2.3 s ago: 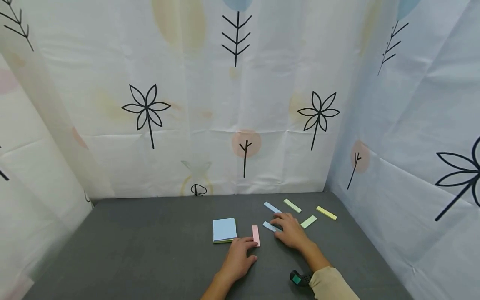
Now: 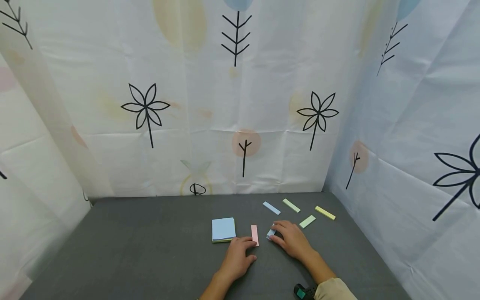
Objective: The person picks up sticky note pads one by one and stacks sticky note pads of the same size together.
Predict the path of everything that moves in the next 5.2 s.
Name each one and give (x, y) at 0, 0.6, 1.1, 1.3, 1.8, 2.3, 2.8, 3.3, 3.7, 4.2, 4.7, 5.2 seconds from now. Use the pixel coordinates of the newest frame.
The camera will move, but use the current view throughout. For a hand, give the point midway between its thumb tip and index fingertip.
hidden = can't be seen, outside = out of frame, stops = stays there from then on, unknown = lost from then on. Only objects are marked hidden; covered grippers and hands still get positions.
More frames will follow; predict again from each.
narrow blue sticky note pad: (271, 232) (272, 230) (272, 229) (271, 230) (264, 229) (257, 228) (255, 232) stops
right hand: (270, 234) (273, 229) (273, 228) (272, 228) (263, 222) (256, 223) (254, 226) stops

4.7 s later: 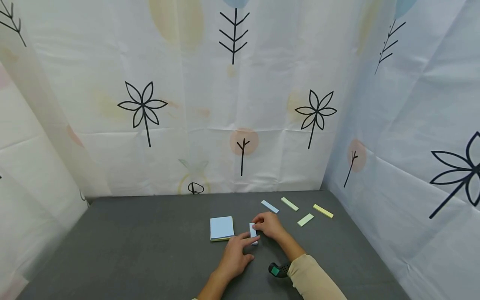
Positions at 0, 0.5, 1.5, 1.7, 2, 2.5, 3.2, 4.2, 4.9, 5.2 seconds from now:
right hand: (252, 226) (252, 227) (260, 217) (263, 216) (267, 214) (268, 215) (265, 223) (269, 221) (268, 215) (268, 216)

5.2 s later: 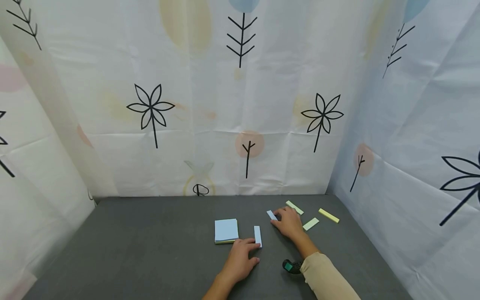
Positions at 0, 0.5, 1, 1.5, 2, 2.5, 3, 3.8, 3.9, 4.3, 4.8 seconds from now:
narrow blue sticky note pad: (272, 217) (274, 222) (275, 224) (274, 225) (273, 226) (273, 227) (273, 226) (275, 224) (274, 224) (273, 224) (269, 224)
right hand: (273, 219) (275, 222) (276, 222) (271, 228) (271, 229) (271, 230) (271, 231) (276, 224) (276, 223) (275, 223) (270, 221)

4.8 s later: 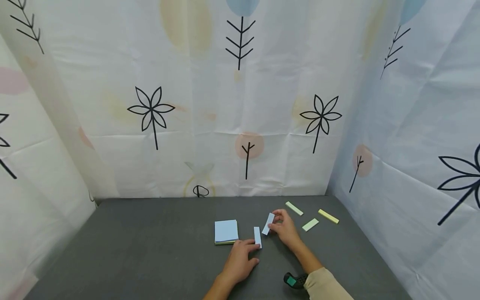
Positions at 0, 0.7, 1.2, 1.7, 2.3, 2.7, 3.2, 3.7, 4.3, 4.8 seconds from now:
narrow blue sticky note pad: (269, 224) (259, 227) (258, 228) (257, 233) stops
right hand: (270, 222) (259, 224) (258, 225) (256, 229) (256, 233) (257, 233) (257, 233) (257, 231) (280, 216) (295, 213)

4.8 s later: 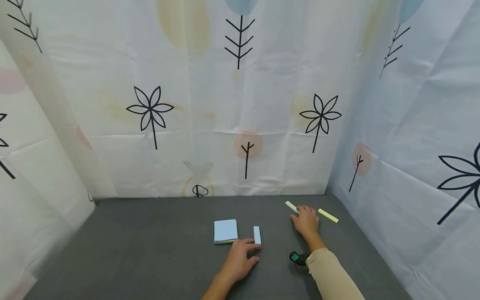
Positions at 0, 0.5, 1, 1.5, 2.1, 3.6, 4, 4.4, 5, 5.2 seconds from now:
narrow green sticky note pad: (293, 208) (289, 210) (282, 217) (279, 224) (278, 226) (279, 223) (277, 224) (273, 226) (269, 224) (265, 221)
right hand: (295, 212) (294, 213) (286, 217) (281, 220) (274, 228) (281, 221) (278, 222) (273, 224) (268, 219) (264, 216)

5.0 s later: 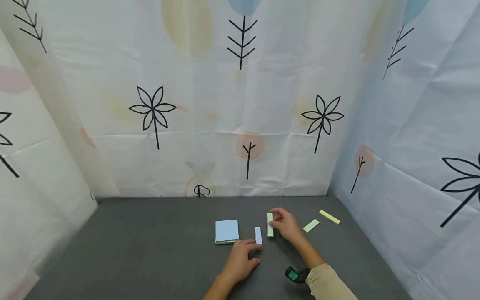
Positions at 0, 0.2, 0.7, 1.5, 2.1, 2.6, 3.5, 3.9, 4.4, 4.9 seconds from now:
narrow green sticky note pad: (270, 225) (266, 222) (259, 224) (259, 232) stops
right hand: (269, 219) (265, 216) (259, 219) (257, 226) (257, 228) (260, 226) (295, 224) (305, 226) (305, 229) (307, 230)

